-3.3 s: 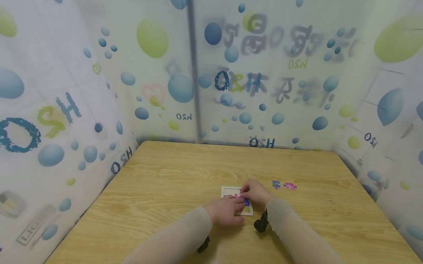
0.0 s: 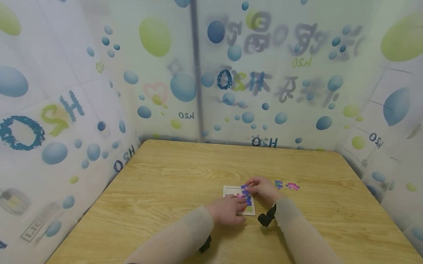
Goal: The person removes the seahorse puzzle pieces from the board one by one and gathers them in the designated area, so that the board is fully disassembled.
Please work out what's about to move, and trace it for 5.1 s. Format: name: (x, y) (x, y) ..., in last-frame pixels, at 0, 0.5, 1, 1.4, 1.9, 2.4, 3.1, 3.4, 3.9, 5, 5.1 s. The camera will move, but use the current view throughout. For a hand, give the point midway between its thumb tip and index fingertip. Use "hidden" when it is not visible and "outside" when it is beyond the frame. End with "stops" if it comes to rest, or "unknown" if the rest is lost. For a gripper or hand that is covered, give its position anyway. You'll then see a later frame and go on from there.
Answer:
purple-blue corner puzzle piece: (245, 188) (256, 186) (278, 183) (290, 181) (302, 183) (303, 185) (306, 187) stops
right hand: (243, 188) (253, 184) (273, 180) (286, 180) (298, 181) unknown

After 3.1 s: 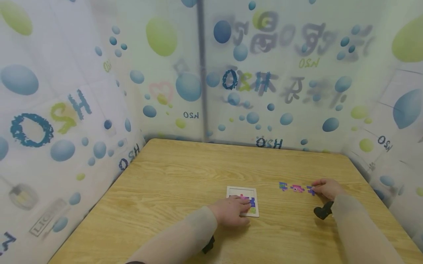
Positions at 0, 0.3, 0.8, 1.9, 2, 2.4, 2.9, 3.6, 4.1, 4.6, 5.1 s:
right hand: (309, 187) (306, 184) (279, 179) (241, 191) (240, 192) (240, 194) (240, 194) (238, 193) (238, 193) (237, 193) (235, 189)

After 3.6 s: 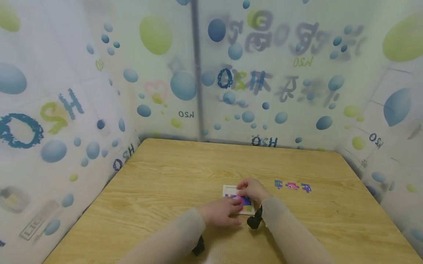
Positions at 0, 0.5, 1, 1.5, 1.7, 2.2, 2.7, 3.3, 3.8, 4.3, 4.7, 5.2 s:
left hand: (239, 214) (231, 219) (229, 220) unknown
right hand: (234, 192) (234, 192) (233, 191) (231, 188) (225, 191) (224, 196) stops

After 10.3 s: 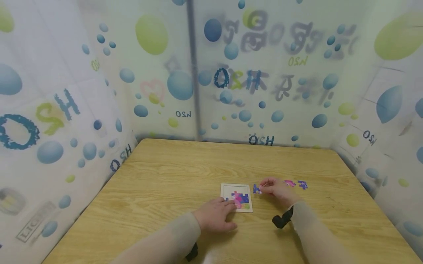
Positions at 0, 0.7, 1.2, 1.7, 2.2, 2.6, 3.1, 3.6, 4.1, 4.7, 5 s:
blue puzzle piece with a white patch: (258, 189) (278, 194) stops
right hand: (255, 188) (276, 193) (278, 193) (267, 190) (239, 190) (231, 193) stops

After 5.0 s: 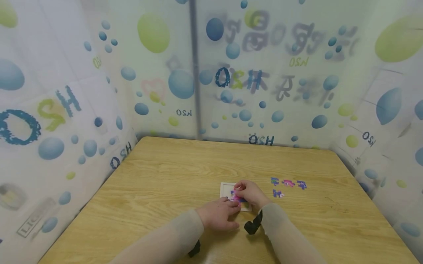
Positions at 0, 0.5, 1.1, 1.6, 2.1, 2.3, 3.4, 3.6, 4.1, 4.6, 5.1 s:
pink seahorse body puzzle piece: (235, 195) (236, 195) (235, 194) (236, 193) (237, 192) (237, 190) (269, 186) (278, 188) (289, 190) (293, 195) (293, 195)
right hand: (232, 191) (232, 191) (232, 192) (232, 191) (233, 189) (234, 187) (266, 184) (274, 185) (287, 189) (289, 194) (290, 194)

